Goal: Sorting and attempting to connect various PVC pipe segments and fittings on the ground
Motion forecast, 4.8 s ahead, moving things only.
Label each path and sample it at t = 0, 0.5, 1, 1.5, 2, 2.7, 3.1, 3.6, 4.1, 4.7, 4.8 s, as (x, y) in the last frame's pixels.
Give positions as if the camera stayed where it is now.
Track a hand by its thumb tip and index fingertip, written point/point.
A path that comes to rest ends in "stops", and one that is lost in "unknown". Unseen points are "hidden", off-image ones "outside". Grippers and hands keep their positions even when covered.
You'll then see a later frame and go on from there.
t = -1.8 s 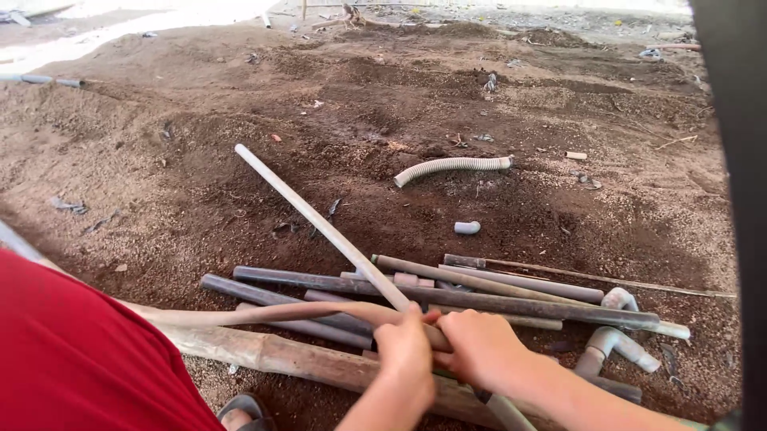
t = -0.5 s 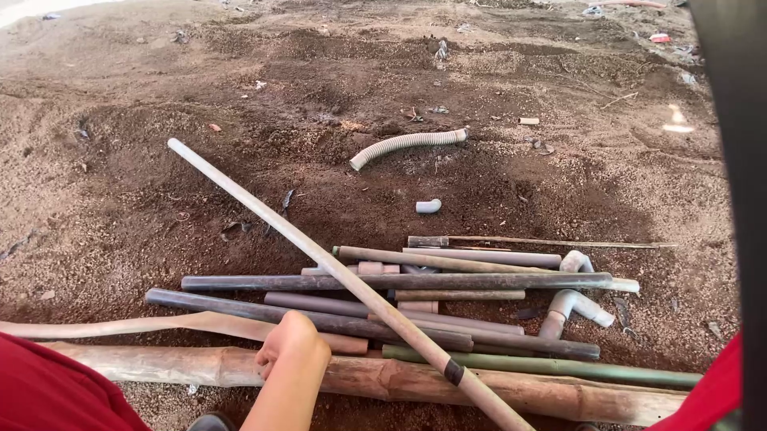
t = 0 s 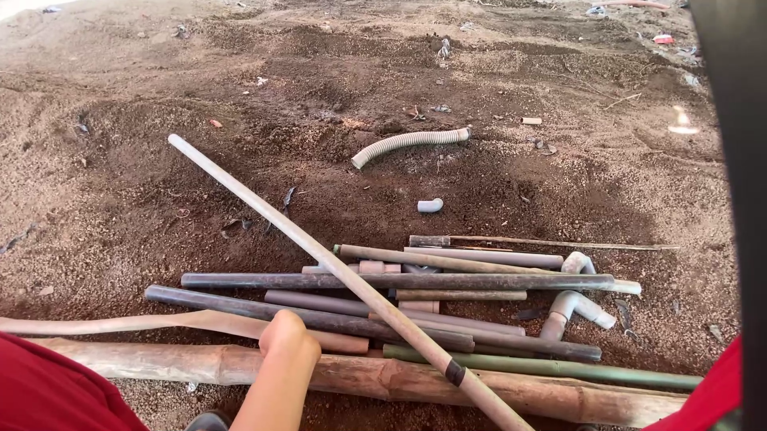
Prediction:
flexible beige hose: (168, 320) (174, 307) (160, 302) (153, 319) (161, 316) (170, 322) (154, 322) (133, 314) (135, 313) (145, 305) (144, 307)
long white pipe with black tape band: (324, 257) (324, 257) (325, 261) (337, 262) (549, 162) (590, 350) (560, 343) (538, 339) (541, 322) (553, 338) (553, 338)
left hand: (282, 321)/(286, 331) (294, 356)/(282, 354) (256, 290)/(265, 323) (256, 289)/(281, 288) (264, 290)/(285, 288) (300, 300)/(308, 298) (324, 304)/(320, 303) (332, 310)/(324, 316) (323, 303)/(317, 304) (330, 289)/(311, 284) (333, 288)/(317, 287)
right hand: (497, 203)/(486, 206) (489, 211)/(483, 220) (438, 368)/(459, 356) (432, 333)/(434, 346) (502, 230)/(504, 244) (444, 312)/(426, 310) (446, 320)/(443, 299) (428, 321)/(439, 304) (442, 302)/(447, 294) (425, 319)/(428, 306) (424, 319)/(426, 305)

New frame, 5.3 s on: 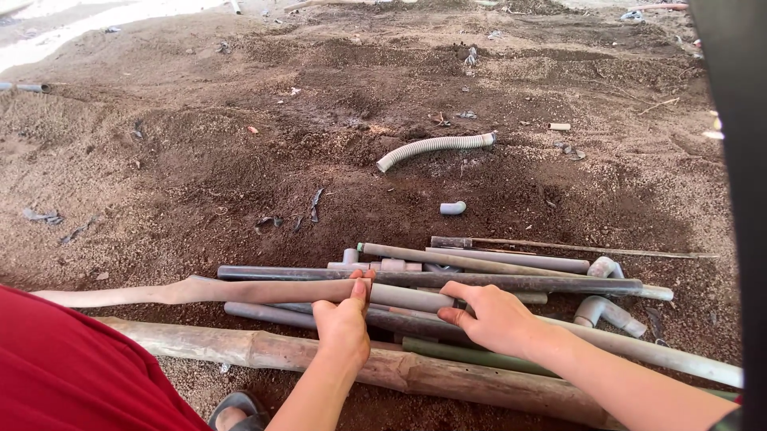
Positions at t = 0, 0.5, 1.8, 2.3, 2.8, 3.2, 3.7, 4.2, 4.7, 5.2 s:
flexible beige hose: (189, 290) (193, 289) (167, 289) (170, 301) (174, 306) (176, 305) (179, 286) (185, 290) (178, 296) (174, 285)
long white pipe with black tape band: (575, 330) (584, 341) (543, 329) stops
left hand: (359, 284)/(346, 284) (354, 280)/(349, 286) (354, 295)/(372, 299) (359, 314)/(374, 317) (344, 332)/(358, 328) (351, 333)/(358, 328) (366, 309)/(380, 309) (367, 312)/(377, 317) (358, 311)/(373, 314) (356, 306)/(372, 308)
right hand: (445, 313)/(443, 301) (452, 310)/(456, 300) (372, 292)/(390, 326) (373, 317)/(378, 354) (365, 339)/(376, 365) (366, 339)/(376, 368) (383, 316)/(382, 332) (377, 322)/(384, 355) (386, 310)/(378, 351) (386, 309)/(385, 347)

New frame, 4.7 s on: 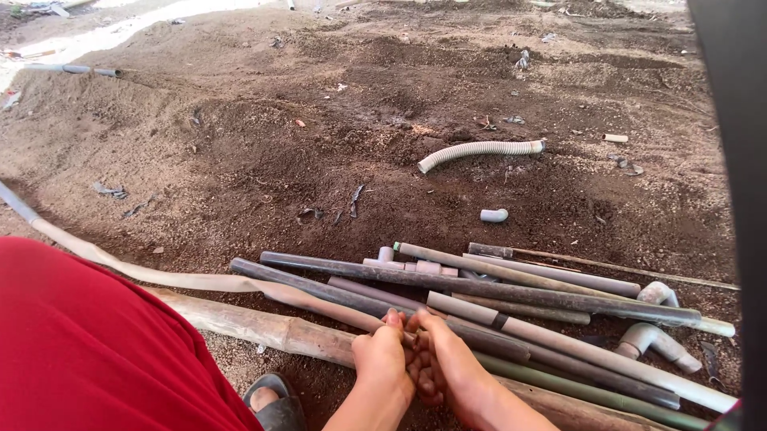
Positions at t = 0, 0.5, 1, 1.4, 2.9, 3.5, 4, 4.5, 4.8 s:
flexible beige hose: (222, 283) (220, 272) (225, 273) (222, 283) (236, 290) (237, 301) (242, 305) (249, 308) (253, 313)
left hand: (390, 314)/(404, 318) (389, 309)/(404, 311) (382, 302)/(396, 304) (378, 313)/(394, 314) (264, 281)/(284, 285) (282, 300)/(290, 294) (285, 304)/(298, 299) (290, 305)/(296, 302) (293, 312)/(296, 308)
right hand: (419, 315)/(409, 356) (419, 315)/(416, 353) (413, 318)/(414, 358) (402, 334)/(407, 369) (451, 337)/(472, 379) (485, 297)/(483, 339) (484, 300)/(476, 327) (495, 295)/(483, 324) (491, 298)/(495, 338)

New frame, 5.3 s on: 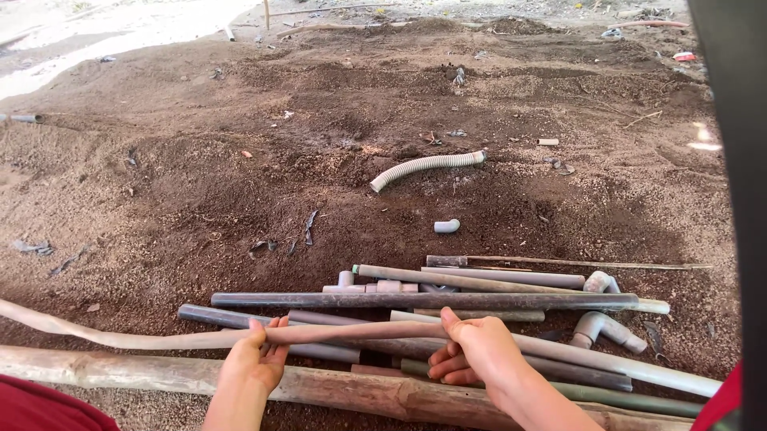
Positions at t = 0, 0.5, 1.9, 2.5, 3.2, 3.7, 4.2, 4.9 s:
flexible beige hose: (192, 341) (192, 350) (183, 339) (180, 341) (180, 350) (181, 343) (178, 340) (168, 344)
dark gray pipe: (354, 342) (354, 342) (354, 342) (354, 342) (354, 342) (354, 342) (354, 342) (308, 343)
left hand: (250, 322)/(265, 327) (256, 332)/(265, 331) (368, 318)/(394, 338) (381, 336)/(399, 339) (363, 344)/(374, 356) (376, 343)/(389, 345) (348, 331)/(357, 334) (349, 338)/(360, 339)
right hand: (446, 311)/(448, 351) (439, 317)/(448, 356) (420, 325)/(418, 364) (398, 338)/(396, 378) (391, 352)/(399, 397) (395, 352)/(405, 399) (460, 345)/(490, 362) (431, 383)/(443, 366)

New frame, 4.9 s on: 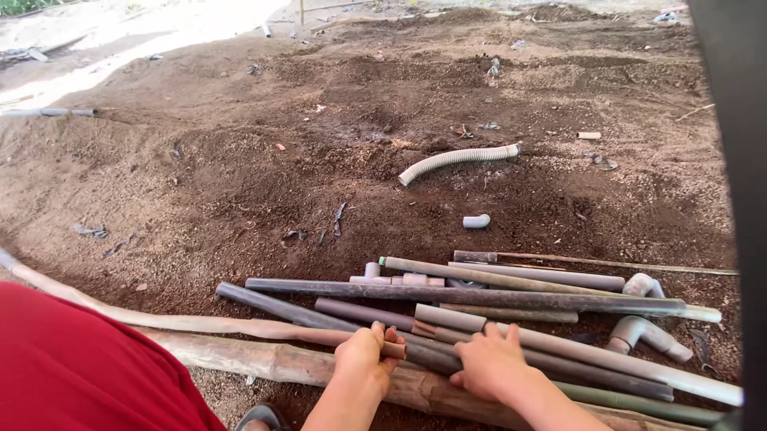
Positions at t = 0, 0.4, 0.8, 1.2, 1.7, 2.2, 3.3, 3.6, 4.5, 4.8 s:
flexible beige hose: (204, 323) (237, 313) (266, 299) (256, 294) (235, 299) (240, 300) (242, 307) (244, 313) (230, 323) (235, 322)
dark gray pipe: (342, 326) (399, 339) (576, 171) (674, 346) (588, 259) (606, 303) (590, 325) (596, 331) (589, 385) (571, 380)
left hand: (374, 327)/(384, 329) (369, 297)/(375, 299) (372, 282)/(379, 281) (383, 280)/(389, 280) (377, 285)/(384, 281) (375, 286)/(383, 282) (381, 297)/(384, 296) (386, 300)/(392, 307) (267, 304)/(291, 306) (282, 312)/(297, 313)
right hand: (455, 376)/(467, 360) (455, 339)/(456, 385) (543, 262)/(536, 270) (502, 276)/(488, 275) (435, 299)/(423, 293) (448, 300)/(444, 295) (427, 311)/(426, 301) (429, 316)/(424, 314) (436, 353)/(415, 329) (422, 359)/(414, 339)

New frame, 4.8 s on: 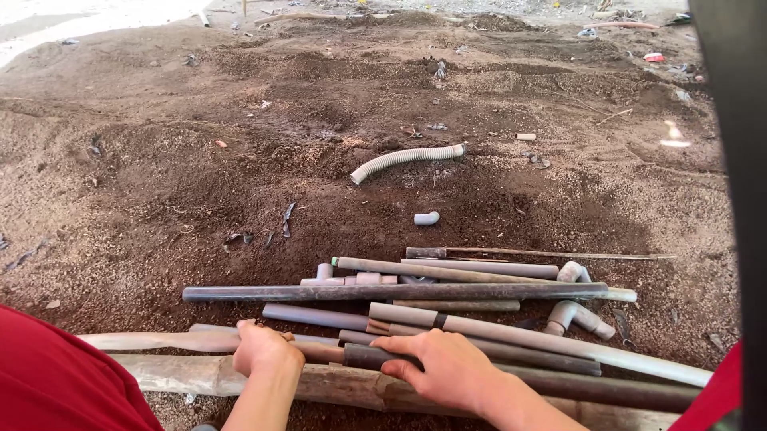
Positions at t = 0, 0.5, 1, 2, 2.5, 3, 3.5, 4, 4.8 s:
flexible beige hose: (186, 341) (188, 336) (182, 337) (176, 327) (169, 312) (181, 315) (180, 309) (173, 307) (159, 327)
dark gray pipe: (527, 380) (496, 381) (462, 377) (496, 374) (498, 369) (505, 372) (500, 369) (503, 353) (502, 370)
left hand: (239, 327)/(255, 328) (243, 331)/(254, 318) (243, 340)/(254, 329) (282, 299)/(302, 306) (304, 312)/(317, 299) (304, 311)/(313, 302) (300, 293)/(313, 295) (292, 298)/(292, 290) (213, 306)/(241, 313)
right hand: (387, 368)/(378, 348) (371, 360)/(363, 340) (362, 363)/(356, 348) (360, 373)/(351, 333) (373, 350)/(368, 331) (368, 352)/(359, 325) (370, 345)/(362, 318) (390, 337)/(385, 315) (375, 361)/(355, 329)

